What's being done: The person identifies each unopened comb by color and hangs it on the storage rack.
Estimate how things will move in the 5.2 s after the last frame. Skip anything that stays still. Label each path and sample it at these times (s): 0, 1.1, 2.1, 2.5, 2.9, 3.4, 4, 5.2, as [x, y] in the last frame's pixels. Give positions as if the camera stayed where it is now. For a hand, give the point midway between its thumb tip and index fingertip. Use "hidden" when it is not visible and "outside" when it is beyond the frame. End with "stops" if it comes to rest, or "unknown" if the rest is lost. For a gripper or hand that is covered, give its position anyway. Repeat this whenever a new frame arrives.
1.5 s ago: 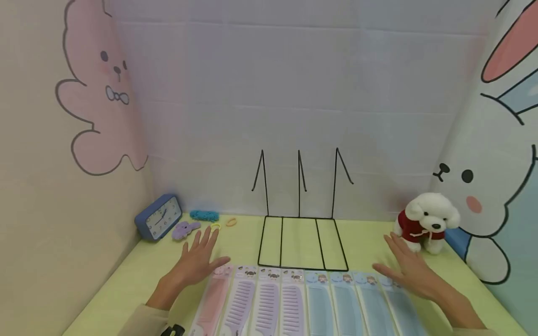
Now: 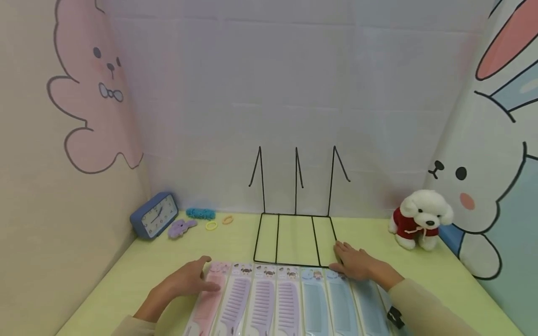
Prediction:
pink packaged comb: [208, 301] [206, 303] [205, 301] [206, 297] [216, 277] [233, 257] [246, 242] [263, 202]
left hand: [213, 274] [213, 285] [207, 287] [208, 285] [216, 259] [226, 235] [239, 223] [252, 186]

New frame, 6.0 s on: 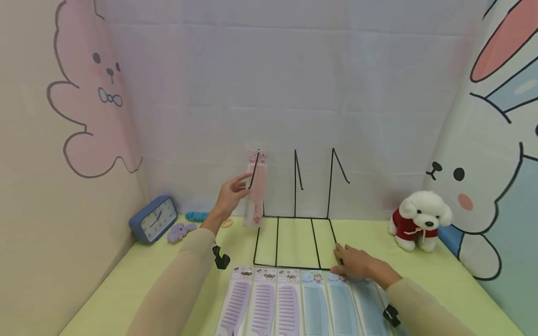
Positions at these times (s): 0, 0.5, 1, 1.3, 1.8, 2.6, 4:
left hand: [249, 181] [247, 187] [236, 200] [239, 219] [232, 268] [235, 302] [230, 290]

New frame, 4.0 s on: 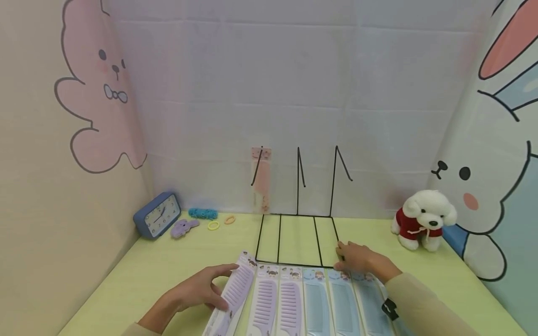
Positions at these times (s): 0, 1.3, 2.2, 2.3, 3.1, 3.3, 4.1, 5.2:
purple packaged comb: [232, 299] [268, 258] [292, 245] [293, 245] [299, 232] [300, 225] [298, 199] [295, 184]
left hand: [232, 286] [261, 249] [284, 238] [285, 238] [290, 224] [291, 218] [291, 195] [289, 191]

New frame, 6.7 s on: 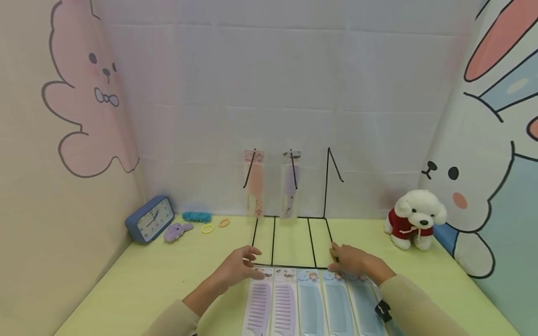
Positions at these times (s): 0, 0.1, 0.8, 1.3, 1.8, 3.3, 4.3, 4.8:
purple packaged comb: [259, 305] [259, 305] [259, 306] [257, 305] [258, 305] [252, 302] [264, 281] [272, 271]
left hand: [262, 266] [261, 274] [256, 283] [258, 282] [262, 288] [253, 282] [266, 257] [272, 246]

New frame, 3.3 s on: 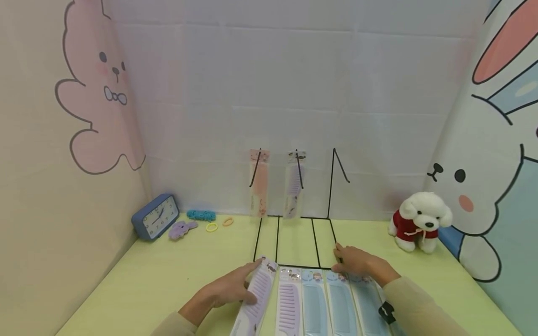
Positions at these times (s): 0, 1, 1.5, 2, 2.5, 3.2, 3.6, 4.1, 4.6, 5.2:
purple packaged comb: [256, 301] [268, 279] [277, 269] [290, 259] [294, 248] [299, 248] [300, 245] [299, 227] [300, 211] [296, 199]
left hand: [257, 280] [271, 256] [277, 245] [289, 237] [294, 232] [298, 228] [297, 226] [295, 210] [295, 197] [291, 191]

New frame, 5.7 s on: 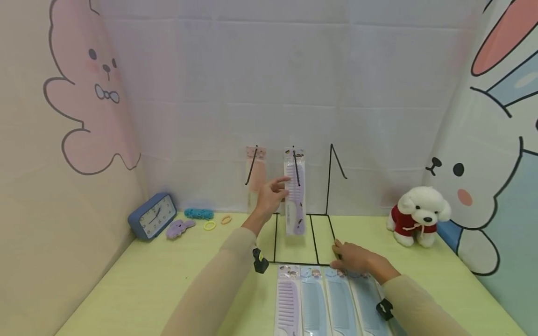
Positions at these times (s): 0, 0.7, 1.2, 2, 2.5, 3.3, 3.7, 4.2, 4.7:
purple packaged comb: [288, 302] [288, 302] [288, 302] [288, 302] [288, 302] [287, 304] [285, 304] [281, 305] [277, 304]
left hand: [288, 185] [288, 184] [281, 196] [282, 243] [282, 265] [285, 276] [283, 275] [285, 279] [283, 284]

